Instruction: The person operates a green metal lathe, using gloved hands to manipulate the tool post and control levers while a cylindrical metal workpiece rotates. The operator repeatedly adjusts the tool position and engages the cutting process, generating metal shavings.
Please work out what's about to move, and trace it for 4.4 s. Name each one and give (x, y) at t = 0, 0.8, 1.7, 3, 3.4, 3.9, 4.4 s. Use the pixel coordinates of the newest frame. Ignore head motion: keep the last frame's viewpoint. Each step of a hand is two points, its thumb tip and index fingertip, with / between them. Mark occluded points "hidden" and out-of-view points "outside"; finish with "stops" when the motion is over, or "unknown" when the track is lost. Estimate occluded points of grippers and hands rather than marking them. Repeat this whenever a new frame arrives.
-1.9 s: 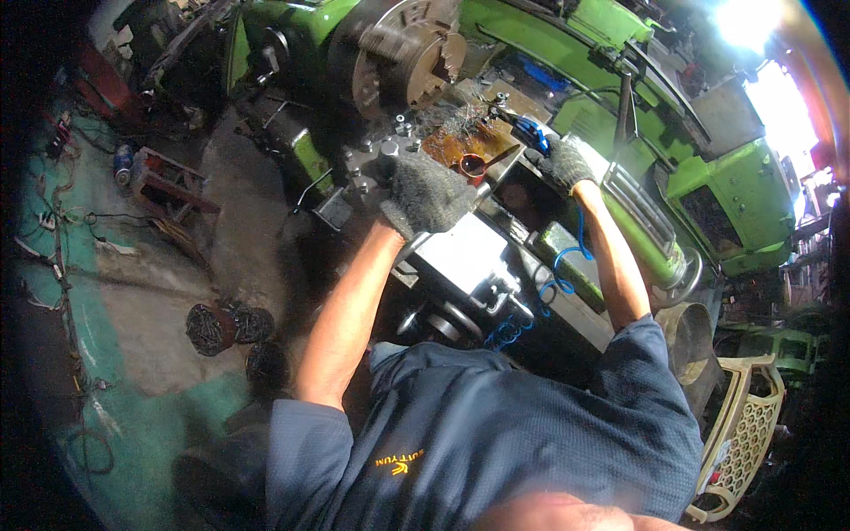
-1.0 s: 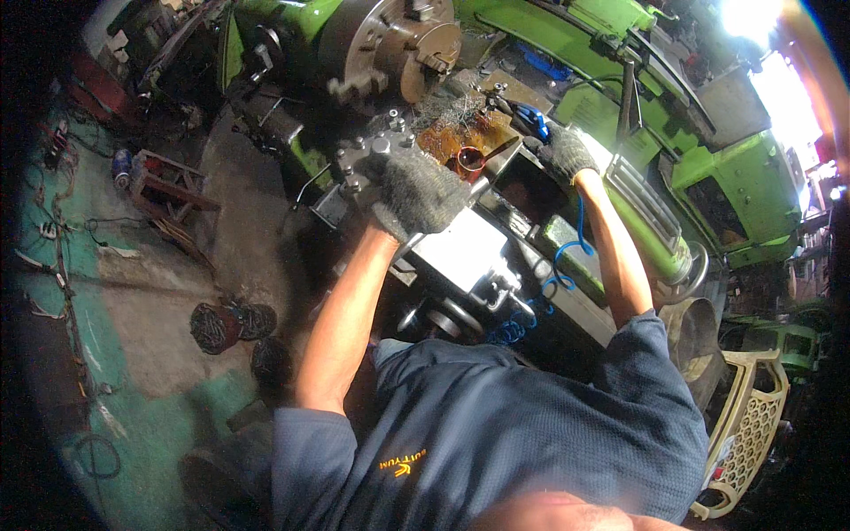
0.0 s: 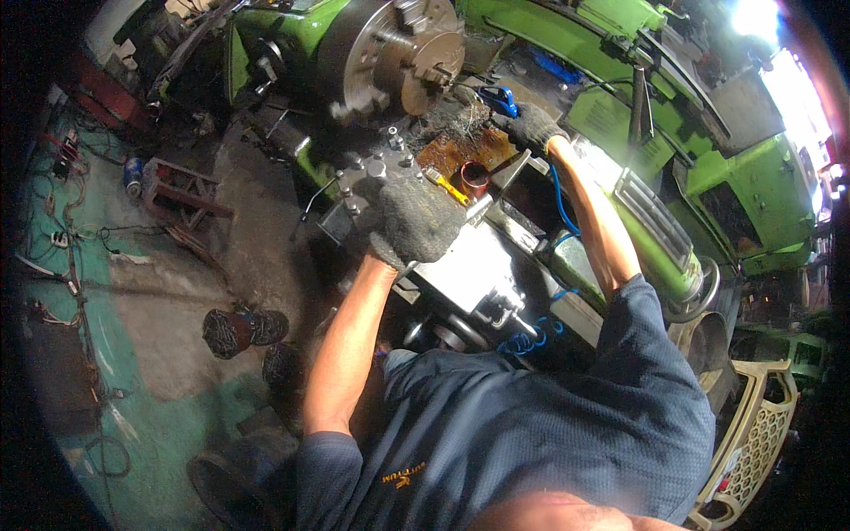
blue air blow gun with coiled hose: (501, 100) (531, 126) (612, 225) (655, 321) (650, 325) stops
thin bent control lever: (316, 195) (316, 195) (316, 195) (316, 195) (320, 175) (327, 196) (323, 179)
left hand: (452, 216)/(438, 213) (454, 215)/(435, 216) (456, 213)/(445, 214) (456, 228)/(448, 219) (317, 196)/(315, 190) (325, 221)/(323, 225) (318, 199)/(314, 202)
right hand: (496, 118)/(509, 127) (527, 148)/(539, 129) (596, 250)/(612, 233) (639, 325)/(648, 326) (613, 333)/(624, 329) (476, 241)/(481, 254) (478, 235)/(472, 251)

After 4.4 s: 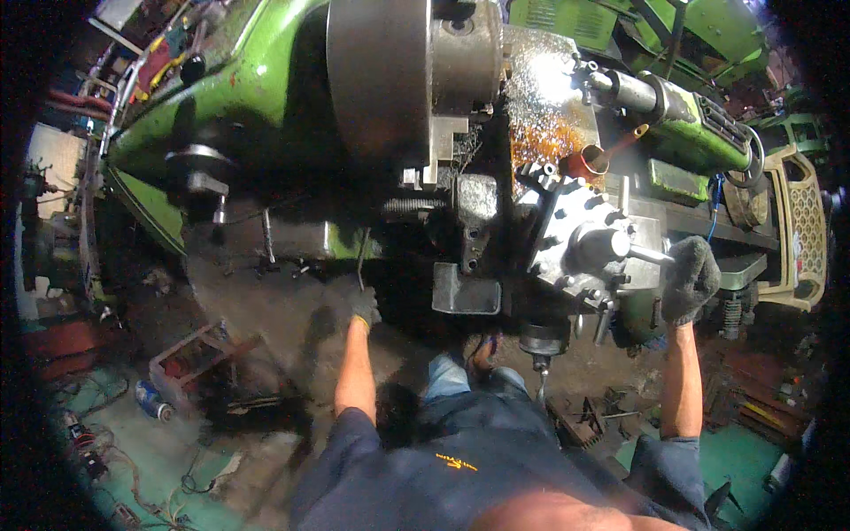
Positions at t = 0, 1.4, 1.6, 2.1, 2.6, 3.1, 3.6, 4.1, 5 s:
T-handle chuck key: hidden hidden hidden hidden hidden hidden (150, 88) outside outside
round lathe chuck: (405, 82) (405, 82) (405, 82) (436, 49) (461, 62) (406, 47) (404, 31) (408, 32) (425, 55)
gear lever with black ball knob: hidden (183, 52) (174, 54) (169, 69) stops
round selector dial with crank handle: (201, 175) (201, 175) (201, 175) (185, 184) stops
left hand: (370, 281)/(369, 287) (227, 40)/(236, 50) (172, 85)/(187, 73) (181, 184)/(175, 168) (270, 217)/(268, 200) (282, 236)/(278, 231) (177, 139)/(177, 134) outside outside
right hand: (693, 243)/(678, 253) (678, 219)/(679, 223) (662, 189)/(675, 178) outside outside (390, 28)/(404, 4) (355, 93)/(383, 56) (367, 124)/(378, 85) (411, 243)/(423, 219)

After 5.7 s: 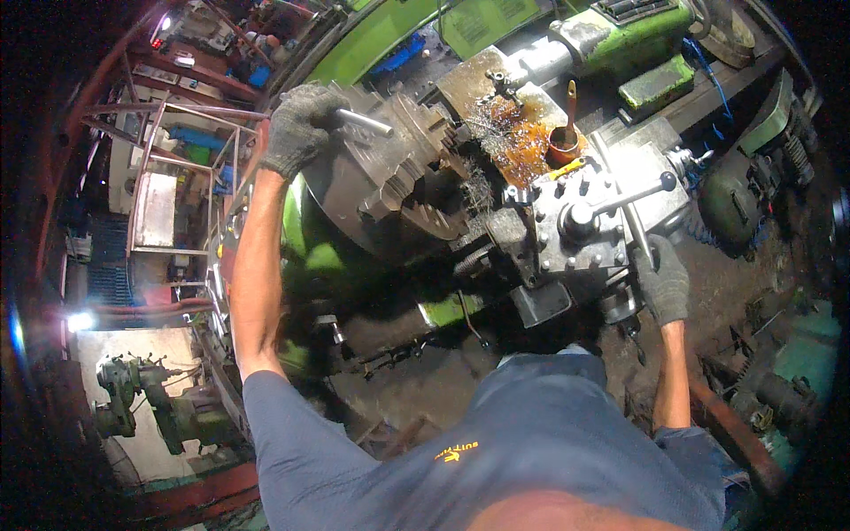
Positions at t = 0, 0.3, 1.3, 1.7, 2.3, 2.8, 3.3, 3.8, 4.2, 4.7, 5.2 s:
T-handle chuck key: (329, 112) (347, 119) (373, 148) (355, 124) (351, 102) (360, 89) (342, 96) (333, 96) (333, 142) (331, 126) (353, 115)
long steel extension pipe: (627, 207) (626, 203) (699, 234) (639, 167) (539, 107) (530, 61) (503, 24) outside outside outside (704, 145)
left hand: (334, 124)/(339, 106) (339, 122)/(358, 114) (385, 159)/(381, 134) (374, 129)/(366, 117) (373, 106)/(370, 85) (383, 98)/(380, 82) (367, 99)/(355, 90) (342, 94)/(329, 93) (352, 122)/(331, 132) (338, 129)/(329, 133) (379, 122)/(344, 121)
right hand: (642, 254)/(654, 241) (636, 249)/(643, 243) (703, 289)/(703, 296) (699, 225)/(709, 216) (619, 157)/(635, 147) (625, 86)/(638, 74) (604, 25)/(594, 13) outside outside outside (716, 200)/(722, 195)

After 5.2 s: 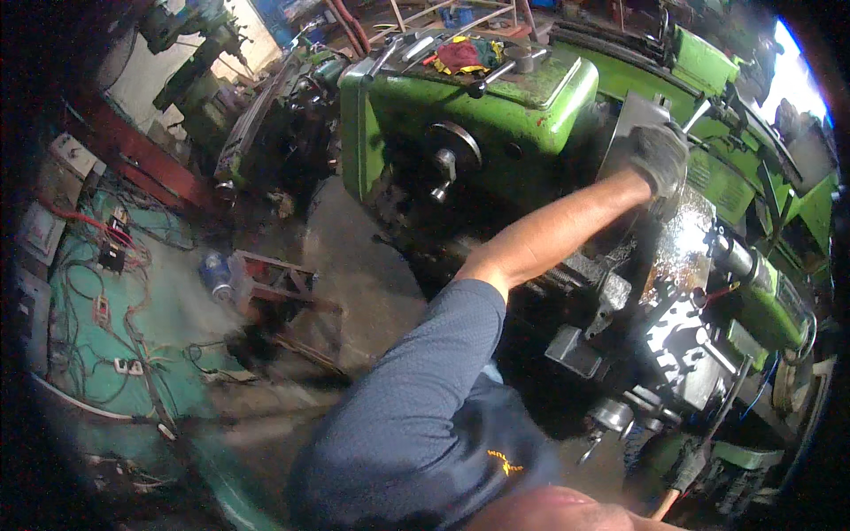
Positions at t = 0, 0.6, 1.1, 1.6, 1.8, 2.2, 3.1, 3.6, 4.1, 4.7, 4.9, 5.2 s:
T-handle chuck key: (675, 137) (686, 125) (672, 135) (675, 129) (690, 125) (691, 123) (691, 115) (685, 126) (684, 139) (684, 138) (683, 139) (689, 144)
long steel extension pipe: (726, 405) (666, 420) (680, 392) (682, 385) stops
short cylindrical metal workpiece: hidden hidden hidden hidden hidden hidden hidden hidden hidden (688, 207) (706, 202) (801, 306)
left hand: (678, 160)/(666, 130) (696, 139)/(705, 137) (704, 131)/(693, 125) (701, 138)/(694, 135) (697, 135)/(688, 130) (698, 135)/(685, 126) (696, 130)/(687, 122) (688, 129)/(708, 125) (692, 124)/(701, 125) (695, 133)/(704, 137) (693, 131)/(701, 134) (708, 137)/(710, 128)
right hand: (692, 439)/(694, 443) (647, 439)/(644, 446) (662, 404)/(658, 413) (760, 373)/(767, 373) (739, 271)/(746, 262) (675, 218)/(675, 210) (674, 224)/(674, 215) (670, 220)/(670, 216) (678, 222)/(678, 219) (692, 215)/(695, 222) (714, 221)/(717, 215) (794, 333)/(799, 328)

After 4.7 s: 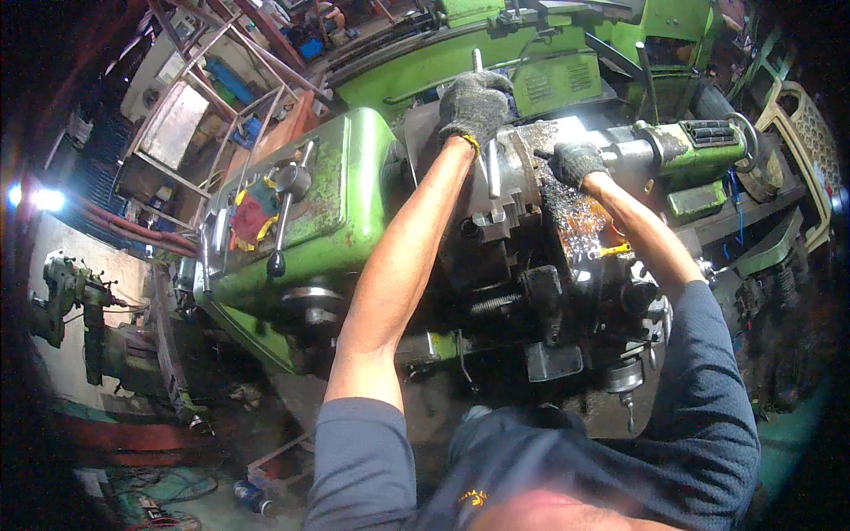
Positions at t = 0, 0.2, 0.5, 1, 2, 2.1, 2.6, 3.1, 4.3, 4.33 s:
short cylindrical metal workpiece: (545, 155) (558, 138) (726, 146) (708, 384) hidden hidden hidden hidden hidden hidden
left hand: (496, 97)/(508, 91) (492, 97)/(503, 90) (511, 87)/(506, 74) (464, 120)/(459, 114) (417, 160)/(389, 164) (424, 163)/(393, 159) (435, 170)/(393, 133) (430, 171)/(388, 140) (428, 157)/(395, 127) (427, 157)/(395, 126)
right hand: (555, 160)/(563, 160) (578, 149)/(577, 140) (737, 178)/(737, 165) (706, 390)/(703, 395) (736, 225)/(740, 229) (724, 221)/(727, 223) (717, 134)/(714, 122) (719, 134)/(718, 119) (730, 222)/(732, 208) (730, 234)/(733, 218)

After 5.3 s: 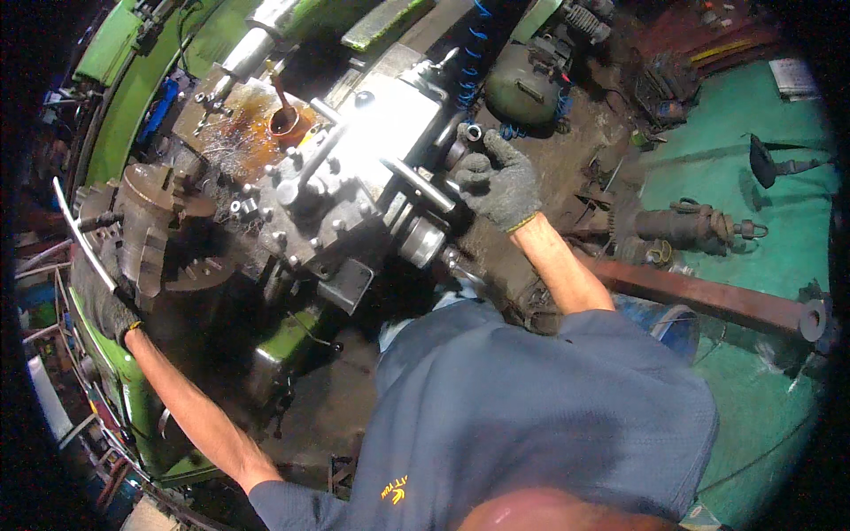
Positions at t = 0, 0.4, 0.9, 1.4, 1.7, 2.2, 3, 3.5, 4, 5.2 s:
short cylindrical metal workpiece: (466, 139) (493, 139) (527, 56) (222, 113) (211, 127) (199, 147) (198, 157) (191, 161) (197, 160) (184, 170)
left hand: (108, 253)/(94, 232) (102, 283)/(97, 272) (106, 277)/(94, 268) (113, 263)/(88, 248) (123, 268)/(87, 251) (127, 265)/(88, 250) (135, 265)/(91, 256) (129, 267)/(92, 257) (117, 274)/(89, 252) (73, 201)/(69, 197)
right hand: (494, 133)/(480, 128) (506, 136)/(492, 131) (486, 71)/(482, 56) (232, 124)/(226, 111) (221, 136)/(212, 118) (211, 146)/(207, 140) (212, 150)/(209, 147) (207, 164)/(197, 164) (215, 146)/(208, 140) (202, 166)/(194, 158)

